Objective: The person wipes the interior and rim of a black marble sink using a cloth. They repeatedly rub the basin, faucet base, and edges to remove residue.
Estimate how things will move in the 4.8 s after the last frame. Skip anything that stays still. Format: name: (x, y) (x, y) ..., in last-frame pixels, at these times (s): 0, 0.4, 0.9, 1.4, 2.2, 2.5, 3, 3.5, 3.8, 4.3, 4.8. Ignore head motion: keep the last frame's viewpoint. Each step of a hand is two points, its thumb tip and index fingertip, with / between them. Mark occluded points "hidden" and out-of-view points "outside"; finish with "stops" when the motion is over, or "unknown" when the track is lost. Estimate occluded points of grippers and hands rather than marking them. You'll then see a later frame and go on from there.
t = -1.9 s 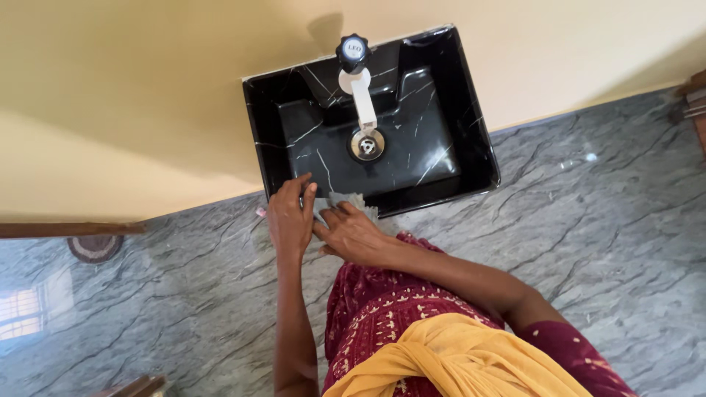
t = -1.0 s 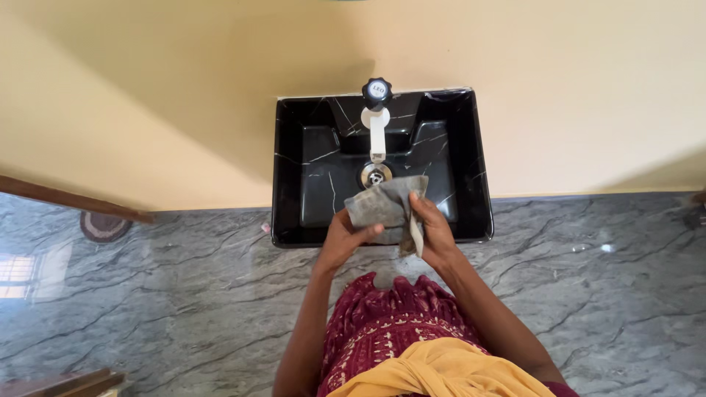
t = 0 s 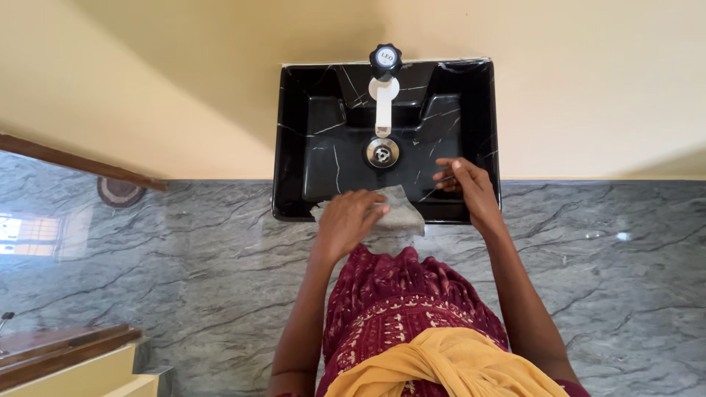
grey cleaning cloth: (373, 212) (402, 210) (373, 212) (345, 211) (363, 207) (337, 199) (429, 197) (365, 188) (398, 191) (375, 131) (381, 141)
left hand: (385, 211)/(379, 207) (450, 235)/(427, 210) (414, 230)/(401, 209) (380, 216)/(368, 217) (394, 210)/(379, 217) (362, 205)/(352, 210) (469, 207)/(451, 202) (399, 207)/(383, 202) (426, 200)/(433, 186) (390, 136)/(389, 105) (397, 153)/(398, 118)
right hand: (455, 161)/(437, 164) (463, 156)/(441, 160) (477, 153)/(456, 156) (477, 157)/(468, 153) (486, 160)/(512, 142) (504, 159)/(533, 123) (511, 147)/(540, 119) (519, 147)/(559, 114) (517, 146)/(547, 118) (522, 146)/(543, 122) (525, 146)/(547, 122)

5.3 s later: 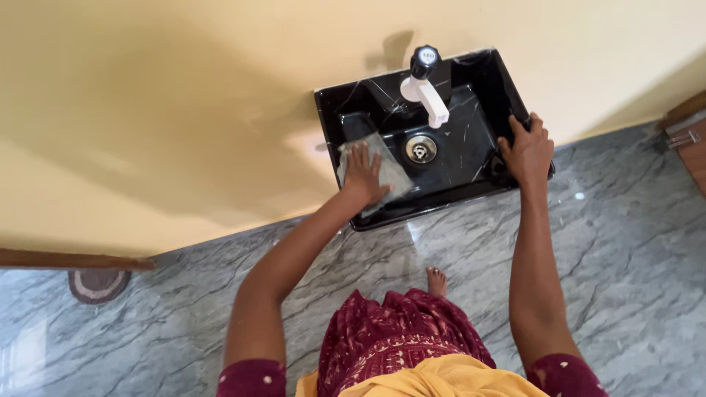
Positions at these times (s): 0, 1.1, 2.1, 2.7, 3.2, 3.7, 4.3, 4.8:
grey cleaning cloth: (373, 173) (409, 179) (423, 169) (447, 105) (424, 90) (423, 80) (430, 82) (430, 83)
left hand: (391, 187)/(377, 153) (438, 195)/(436, 161) (405, 164)/(402, 150) (375, 134)/(366, 141) (377, 130)/(358, 122) (373, 130)/(350, 112) stops
right hand: (500, 141)/(513, 118) (487, 158)/(498, 137) (443, 187)/(430, 173) (440, 117)/(445, 104) (424, 115)/(413, 100) (422, 98)/(419, 78) (417, 102)/(414, 86) (416, 103)/(413, 85)

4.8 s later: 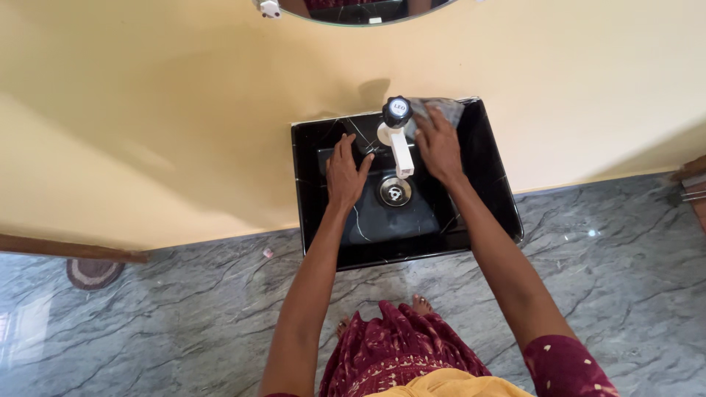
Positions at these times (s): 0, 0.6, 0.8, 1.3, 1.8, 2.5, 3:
grey cleaning cloth: (435, 117) (434, 120) (435, 128) (435, 116) (463, 100) (453, 107) (419, 115)
right hand: (419, 135)/(417, 116) (418, 140)/(413, 123) (405, 148)/(402, 132) (428, 132)/(435, 113) (447, 133)/(450, 102) (447, 128)/(446, 114) (404, 141)/(406, 118)

